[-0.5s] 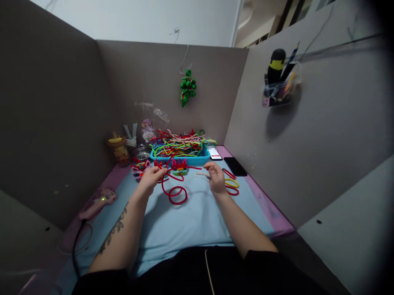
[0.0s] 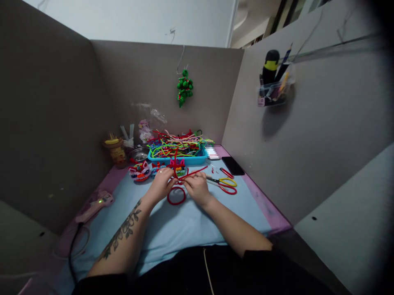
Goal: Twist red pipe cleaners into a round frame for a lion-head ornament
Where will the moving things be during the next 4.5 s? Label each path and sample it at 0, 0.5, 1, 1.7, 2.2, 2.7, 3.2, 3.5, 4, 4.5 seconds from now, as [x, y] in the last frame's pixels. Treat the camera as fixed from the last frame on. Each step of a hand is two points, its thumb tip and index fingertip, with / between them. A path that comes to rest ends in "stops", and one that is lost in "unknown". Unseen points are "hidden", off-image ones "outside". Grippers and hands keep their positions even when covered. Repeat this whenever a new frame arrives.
red pipe cleaner looped frame: [179, 176] [178, 176] [172, 177] [175, 173] [182, 172] [181, 176] [175, 180] [165, 174] [177, 174] [177, 171]
left hand: [178, 180]/[178, 179] [182, 179]/[181, 180] [168, 171]/[165, 174] [177, 180]/[176, 181] [178, 177]/[176, 169] [182, 179]/[179, 170] [173, 173]/[166, 170] [165, 169]/[158, 168] [175, 179]/[173, 163] [174, 173]/[171, 165]
right hand: [182, 182]/[181, 182] [184, 179]/[185, 182] [189, 184]/[187, 187] [188, 180]/[185, 173] [192, 175]/[189, 178] [185, 181]/[184, 186] [189, 186]/[187, 188] [212, 174]/[207, 178] [186, 179]/[182, 177] [189, 176]/[186, 178]

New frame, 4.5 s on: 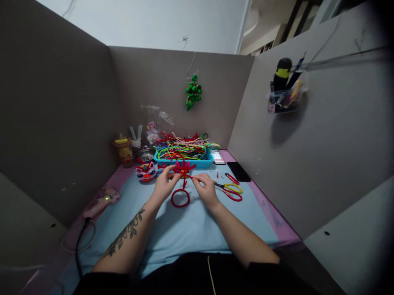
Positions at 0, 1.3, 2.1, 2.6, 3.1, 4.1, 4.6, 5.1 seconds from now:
red pipe cleaner looped frame: [183, 173] [171, 175] [183, 176] [186, 172] [182, 176] [182, 176] [183, 183] [185, 181]
left hand: [180, 175]/[177, 167] [171, 170]/[166, 166] [179, 178]/[174, 165] [184, 178]/[179, 166] [180, 177]/[174, 170] [178, 179]/[173, 168] [176, 172]/[173, 165] [184, 176]/[174, 162]
right hand: [194, 179]/[191, 181] [220, 171]/[208, 176] [189, 182]/[186, 184] [190, 182]/[186, 183] [188, 187]/[187, 188] [196, 180]/[193, 175] [192, 181]/[189, 182] [190, 183]/[187, 181]

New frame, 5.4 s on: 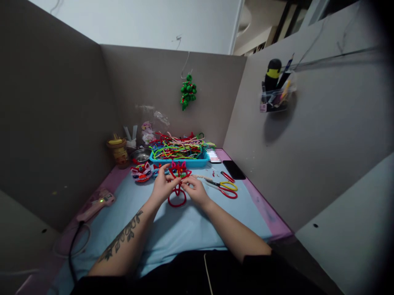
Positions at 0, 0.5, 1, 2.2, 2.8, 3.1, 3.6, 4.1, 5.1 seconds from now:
red pipe cleaner looped frame: [180, 179] [165, 177] [167, 174] [184, 174] [180, 178] [180, 174] [181, 175] [182, 179] [183, 173]
left hand: [180, 177]/[171, 165] [164, 168]/[158, 163] [168, 171]/[158, 161] [180, 179]/[172, 161] [179, 179]/[174, 163] [178, 175]/[169, 160] [178, 179]/[170, 160] [183, 183]/[176, 163] [166, 169]/[167, 162]
right hand: [182, 184]/[181, 187] [198, 202]/[196, 205] [189, 184]/[188, 183] [191, 178]/[188, 177] [188, 183]/[184, 179] [187, 187]/[190, 178] [189, 181]/[188, 181] [184, 180]/[184, 179] [191, 185]/[186, 185]

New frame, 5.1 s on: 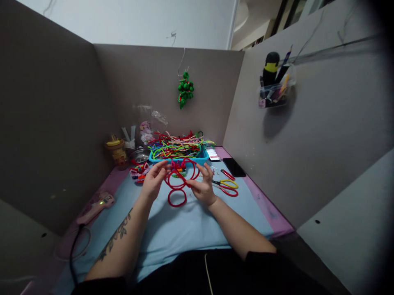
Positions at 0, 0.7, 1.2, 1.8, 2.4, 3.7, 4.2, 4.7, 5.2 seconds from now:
red pipe cleaner looped frame: [183, 173] [191, 168] [199, 168] [197, 170] [196, 168] [190, 178] [187, 181] [187, 180] [186, 177]
red pipe cleaner ring: [177, 197] [177, 197] [180, 197] [180, 189] [176, 174] [182, 175] [183, 179] [179, 176] [175, 173]
left hand: [165, 169]/[166, 162] [175, 186]/[172, 186] [180, 204]/[180, 203] [182, 194]/[180, 196] [171, 173]/[170, 170] [176, 177]/[174, 173] [182, 180]/[181, 179] [174, 172]/[170, 175] [168, 170]/[167, 170]
right hand: [191, 184]/[186, 184] [196, 174]/[197, 171] [201, 171]/[204, 172] [202, 171]/[204, 171] [202, 172]/[203, 168] [194, 178]/[194, 176] [192, 175]/[194, 175] [187, 179]/[190, 178] [187, 181]/[191, 178]

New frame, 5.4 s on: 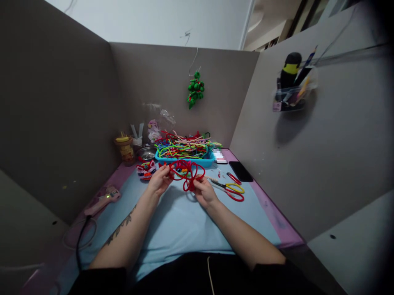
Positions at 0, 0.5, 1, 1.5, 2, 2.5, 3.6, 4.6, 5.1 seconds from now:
red pipe cleaner looped frame: [192, 176] [189, 176] [189, 175] [190, 175] [191, 175] [188, 175] [187, 192] [189, 200] [186, 201]
left hand: [171, 167]/[169, 167] [171, 167]/[168, 166] [174, 168]/[172, 165] [175, 169]/[174, 165] [177, 170]/[175, 165] [173, 167]/[173, 164] [187, 184]/[191, 183] [189, 185]/[193, 185] [188, 183]/[190, 182]
right hand: [193, 181]/[197, 179] [190, 184]/[193, 181] [191, 182]/[195, 179] [191, 181]/[195, 181] [191, 181]/[195, 181] [190, 184]/[192, 181] [192, 184]/[186, 179] [190, 187]/[189, 189] [188, 186]/[188, 186]

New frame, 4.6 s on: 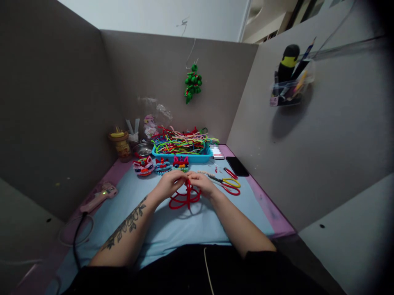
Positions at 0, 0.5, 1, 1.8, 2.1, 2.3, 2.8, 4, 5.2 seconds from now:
red pipe cleaner looped frame: [186, 195] [182, 196] [183, 193] [185, 192] [184, 188] [185, 187] [183, 191] [183, 189] [186, 180]
left hand: [186, 180]/[190, 180] [185, 178]/[187, 177] [185, 178]/[184, 177] [183, 177]/[181, 177] [185, 174]/[178, 173] [186, 174]/[180, 173] [186, 176]/[185, 176] [187, 178]/[188, 179] [186, 177]/[188, 179]
right hand: [187, 182]/[186, 184] [185, 182]/[185, 181] [186, 180]/[186, 179] [188, 175]/[189, 176] [189, 178]/[187, 178] [191, 177]/[189, 176] [188, 181]/[187, 180] [189, 176]/[186, 176] [188, 177]/[185, 174]

